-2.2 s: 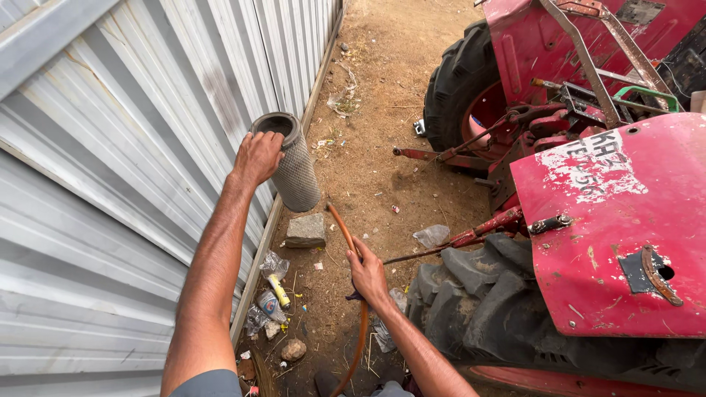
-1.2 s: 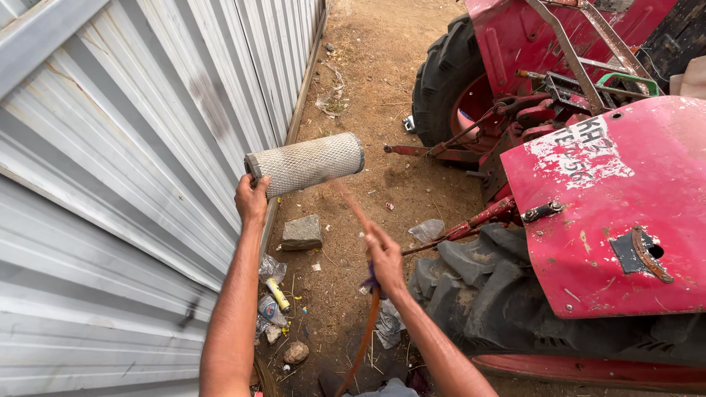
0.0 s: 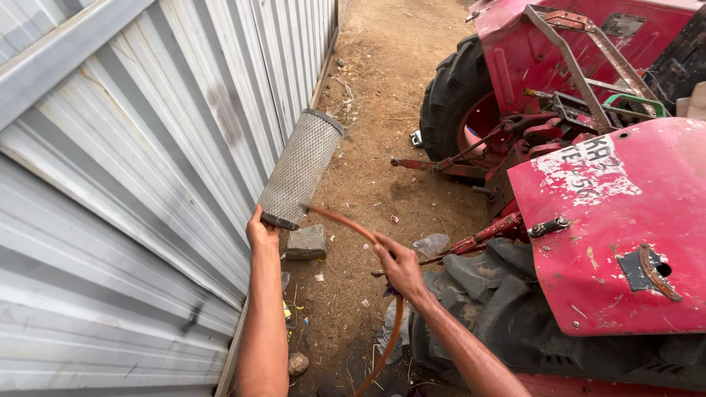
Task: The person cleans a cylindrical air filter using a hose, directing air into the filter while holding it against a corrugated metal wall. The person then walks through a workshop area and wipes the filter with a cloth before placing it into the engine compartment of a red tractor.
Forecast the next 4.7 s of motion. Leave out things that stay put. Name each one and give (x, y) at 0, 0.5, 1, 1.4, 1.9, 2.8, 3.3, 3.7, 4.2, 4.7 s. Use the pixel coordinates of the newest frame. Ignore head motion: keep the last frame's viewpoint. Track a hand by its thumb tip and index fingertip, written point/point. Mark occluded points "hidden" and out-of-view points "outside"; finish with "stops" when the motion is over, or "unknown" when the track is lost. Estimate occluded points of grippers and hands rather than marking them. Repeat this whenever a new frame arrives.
cylindrical mesh air filter: (301, 169) (299, 178) (283, 160) (274, 148) (286, 144) (288, 221) (294, 217) (305, 219) (308, 202) (308, 179)
orange air hose: (392, 262) (408, 240) (396, 267) (391, 272) (379, 272) (405, 264) (390, 268) (392, 271) (382, 269) (381, 279)
purple cloth: (393, 289) (400, 266) (387, 295) (390, 302) (379, 300) (399, 289) (389, 292) (389, 295) (377, 294) (375, 300)
left hand: (256, 203)/(262, 202) (251, 217)/(263, 209) (247, 213)/(260, 199) (247, 210)/(258, 197) (250, 199)/(260, 191) (309, 191)/(295, 180) (295, 200)/(288, 197) (310, 201)/(304, 194) (307, 190)/(306, 184) (307, 170)/(305, 163)
right hand: (383, 243)/(383, 228) (399, 218)/(400, 203) (377, 246)/(378, 230) (373, 255)/(373, 240) (359, 256)/(358, 239) (390, 245)/(387, 234) (377, 250)/(376, 233) (375, 251)/(375, 231) (367, 251)/(366, 229) (367, 255)/(364, 235)

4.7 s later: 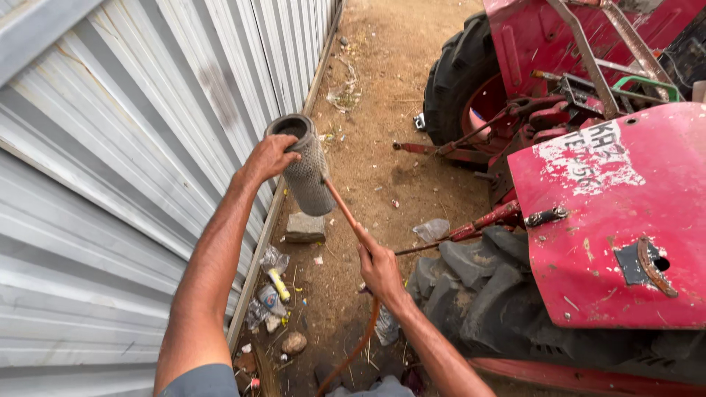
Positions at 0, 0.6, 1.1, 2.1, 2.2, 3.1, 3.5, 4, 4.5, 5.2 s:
cylindrical mesh air filter: (303, 165) (300, 158) (290, 167) (297, 164) (297, 163) (295, 170) (298, 164) (313, 172) (339, 229) (279, 209)
orange air hose: (374, 268) (370, 268) (376, 261) (368, 267) (368, 267) (387, 256) (381, 259) (402, 267) (386, 289) (361, 288)
purple cloth: (367, 289) (364, 291) (372, 287) (367, 293) (367, 293) (384, 282) (371, 281) (399, 287) (376, 304) (358, 320)
left hand: (302, 156)/(300, 149) (294, 146)/(289, 140) (285, 166)/(290, 157) (288, 163)/(289, 154) (288, 160)/(289, 152) (285, 169)/(287, 161) (283, 162)/(286, 157) (288, 176)/(295, 161) (308, 220)/(303, 209) (273, 222)/(266, 215)
right hand: (361, 243)/(358, 223) (356, 250)/(355, 231) (358, 244)/(360, 225) (352, 248)/(352, 234) (355, 250)/(355, 238) (370, 231)/(372, 214) (364, 240)/(367, 226) (389, 246)/(386, 249) (387, 259)/(378, 259) (349, 266)/(349, 251)

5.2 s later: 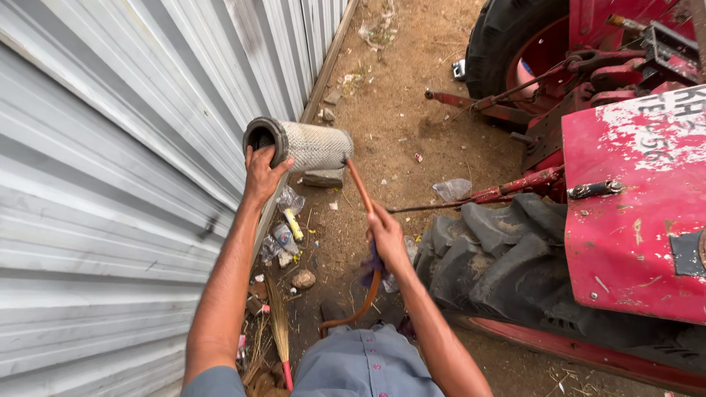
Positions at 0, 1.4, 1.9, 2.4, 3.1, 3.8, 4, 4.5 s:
cylindrical mesh air filter: (301, 147) (317, 135) (323, 134) (335, 138) (341, 178) (335, 177) (318, 180) (304, 179)
orange air hose: (378, 237) (392, 228) (389, 224) (389, 232) (384, 229) (387, 224) (388, 222) (409, 219)
purple cloth: (372, 268) (391, 250) (379, 258) (383, 260) (377, 225) (382, 232) (387, 235) (406, 245)
left hand: (294, 159)/(287, 152) (295, 146)/(293, 141) (292, 149)/(288, 139) (305, 156)/(303, 149) (343, 202)/(346, 203) (347, 198)/(347, 199) (342, 195)/(340, 196) (325, 193)/(326, 193)
right hand: (369, 214)/(370, 199) (382, 209)/(382, 200) (378, 210)/(379, 198) (376, 216)/(374, 204) (360, 194)/(358, 191) (368, 196)/(367, 190) (372, 198)/(370, 193) (388, 200)/(387, 191)

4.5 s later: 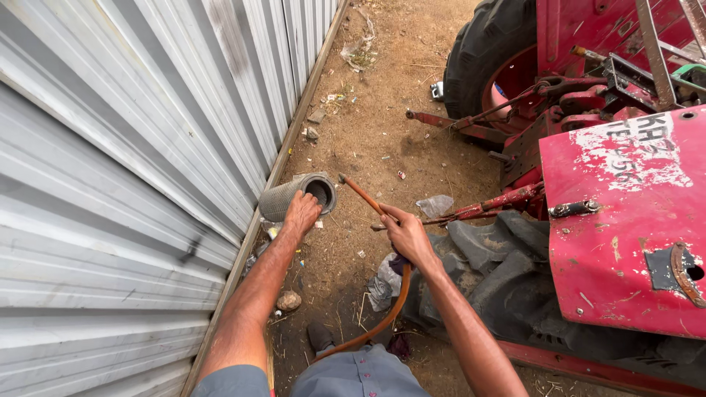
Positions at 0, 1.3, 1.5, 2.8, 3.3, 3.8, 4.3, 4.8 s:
cylindrical mesh air filter: (293, 197) (335, 194) (335, 194) (319, 199) (317, 190) (316, 160) (301, 157) (210, 204)
orange air hose: (402, 237) (374, 246) (366, 243) (367, 249) (383, 265) (386, 256) (402, 241) (401, 231)
purple cloth: (399, 264) (371, 249) (364, 250) (364, 274) (378, 285) (381, 275) (397, 259) (396, 256)
left hand: (314, 211)/(315, 211) (327, 220)/(332, 215) (329, 220)/(334, 215) (327, 214)/(329, 212) (316, 189)/(314, 185) (291, 162)/(286, 162) (259, 196)/(262, 187) (229, 226)/(246, 210)
right hand: (381, 219)/(379, 210) (358, 217)/(353, 206) (354, 217)/(350, 205) (356, 235)/(359, 220) (372, 248)/(373, 231) (379, 238)/(380, 227) (391, 225)/(392, 211) (376, 216)/(366, 203)

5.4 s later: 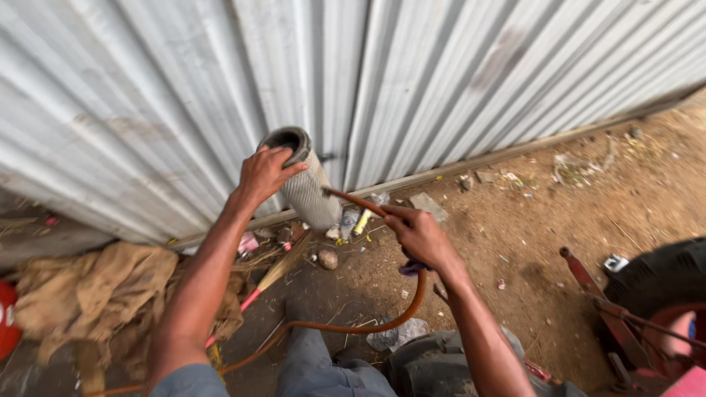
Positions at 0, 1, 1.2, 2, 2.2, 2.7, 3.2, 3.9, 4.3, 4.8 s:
cylindrical mesh air filter: (301, 180) outside outside outside outside outside outside outside outside outside
orange air hose: (415, 237) (22, 343) outside outside outside outside stops
purple cloth: (413, 267) (34, 374) outside outside outside hidden hidden outside outside outside
left hand: (305, 170)/(288, 166) outside outside outside outside outside outside outside outside outside
right hand: (390, 223)/(385, 214) outside outside outside outside outside outside outside outside outside

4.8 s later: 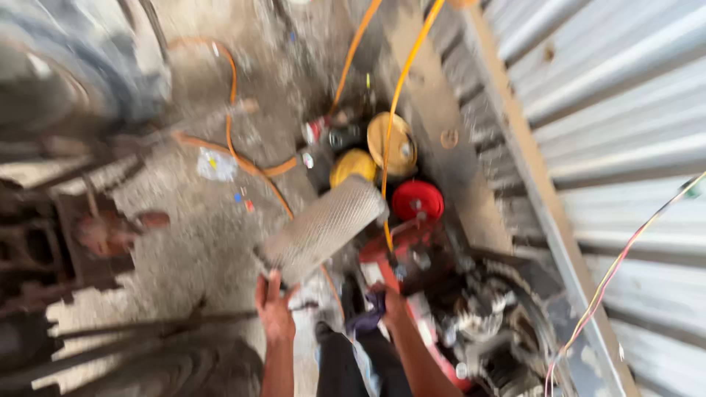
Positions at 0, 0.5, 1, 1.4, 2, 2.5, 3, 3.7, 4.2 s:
cylindrical mesh air filter: (321, 230) (262, 147) (173, 10) outside outside outside outside outside outside
purple cloth: (367, 314) (366, 164) outside outside outside outside outside outside outside
left hand: (273, 280)/(273, 269) (187, 216)/(216, 194) (98, 52)/(135, 54) outside outside outside outside outside outside
right hand: (380, 276)/(376, 278) (377, 116)/(359, 112) outside outside outside outside outside outside outside

